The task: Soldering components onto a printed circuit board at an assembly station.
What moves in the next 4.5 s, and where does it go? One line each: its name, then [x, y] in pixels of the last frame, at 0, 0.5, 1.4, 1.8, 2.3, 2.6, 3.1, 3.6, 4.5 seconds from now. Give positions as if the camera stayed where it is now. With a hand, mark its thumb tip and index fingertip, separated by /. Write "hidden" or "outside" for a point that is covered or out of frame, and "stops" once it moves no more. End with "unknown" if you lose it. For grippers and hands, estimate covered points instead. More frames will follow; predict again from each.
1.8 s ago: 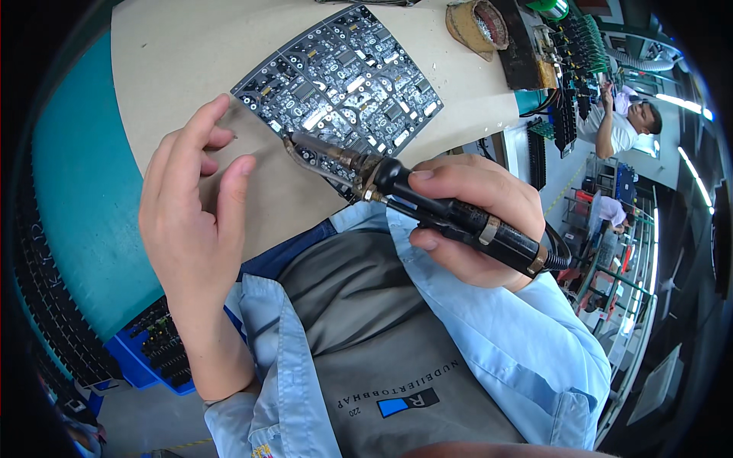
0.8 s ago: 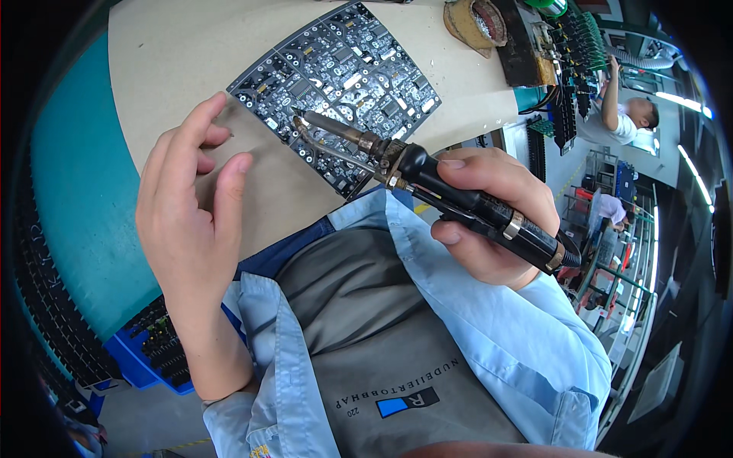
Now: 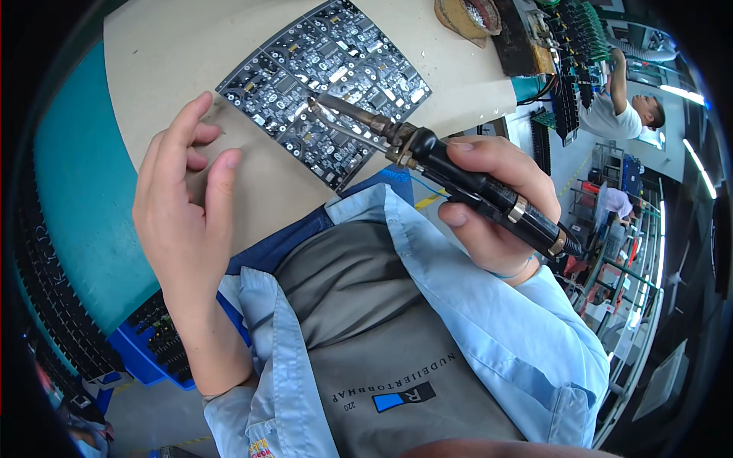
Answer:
black printed circuit board panel: [324, 87] [325, 88] [262, 78] [261, 79] [264, 83] stops
black soldering iron with solder feed tube: [452, 174] [479, 193] [469, 158] [462, 159] stops
left hand: [222, 151]/[211, 96] [221, 71]/[227, 67] [148, 91]/[156, 75] [151, 112]/[149, 78] [153, 115]/[148, 80] stops
right hand: [429, 212]/[450, 151] [453, 221]/[484, 170] [441, 182]/[464, 133] [438, 184]/[459, 134] [438, 186]/[455, 135] [437, 185]/[456, 136] [437, 188]/[456, 135] stops

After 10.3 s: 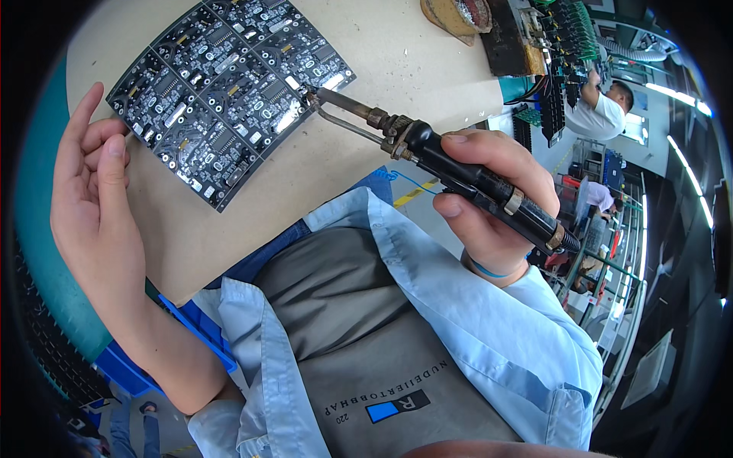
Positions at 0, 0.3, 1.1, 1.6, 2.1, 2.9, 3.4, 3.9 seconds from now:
black printed circuit board panel: [228, 92] [234, 90] [232, 84] [239, 82] [239, 86] stops
black soldering iron with solder feed tube: [452, 167] [453, 167] [465, 177] [424, 202] [427, 201] stops
left hand: [116, 133]/[106, 91] [121, 128]/[111, 87] [143, 144]/[119, 84] [158, 146]/[127, 82] [154, 142]/[126, 83] [117, 145]/[115, 85] [112, 153]/[115, 84] [112, 153]/[117, 83]
right hand: [425, 199]/[451, 142] [425, 199]/[453, 142] [437, 204]/[468, 148] [406, 238]/[416, 184] stops

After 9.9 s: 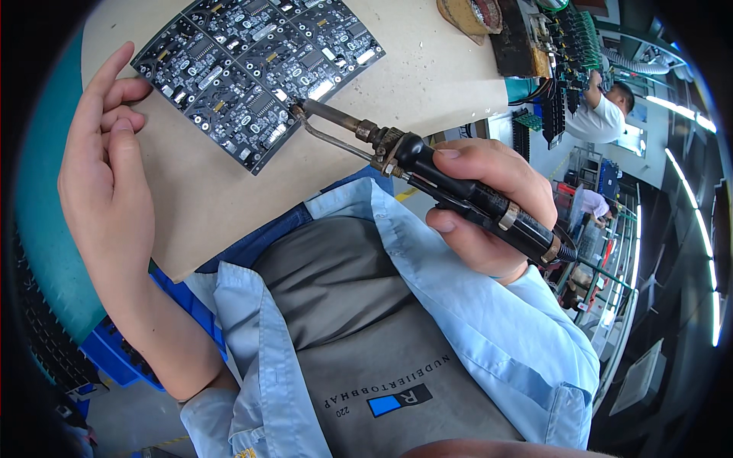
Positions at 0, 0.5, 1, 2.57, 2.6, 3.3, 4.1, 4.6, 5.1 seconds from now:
black soldering iron with solder feed tube: [444, 177] [448, 176] [447, 176] [453, 181] [450, 180] [437, 182] [451, 177] [443, 203] [407, 229]
left hand: [121, 112]/[131, 50] [121, 112]/[132, 49] [119, 116]/[130, 49] [147, 111]/[142, 40] [147, 111]/[141, 40] [146, 110]/[143, 36] [141, 114]/[141, 38] [142, 113]/[141, 37] [144, 108]/[144, 36]
right hand: [420, 213]/[439, 154] [421, 212]/[440, 154] [421, 215]/[437, 154] [433, 209]/[459, 158] [431, 211]/[455, 160] [419, 212]/[435, 161] [428, 211]/[451, 158] [420, 242]/[440, 181] [392, 253]/[401, 212]

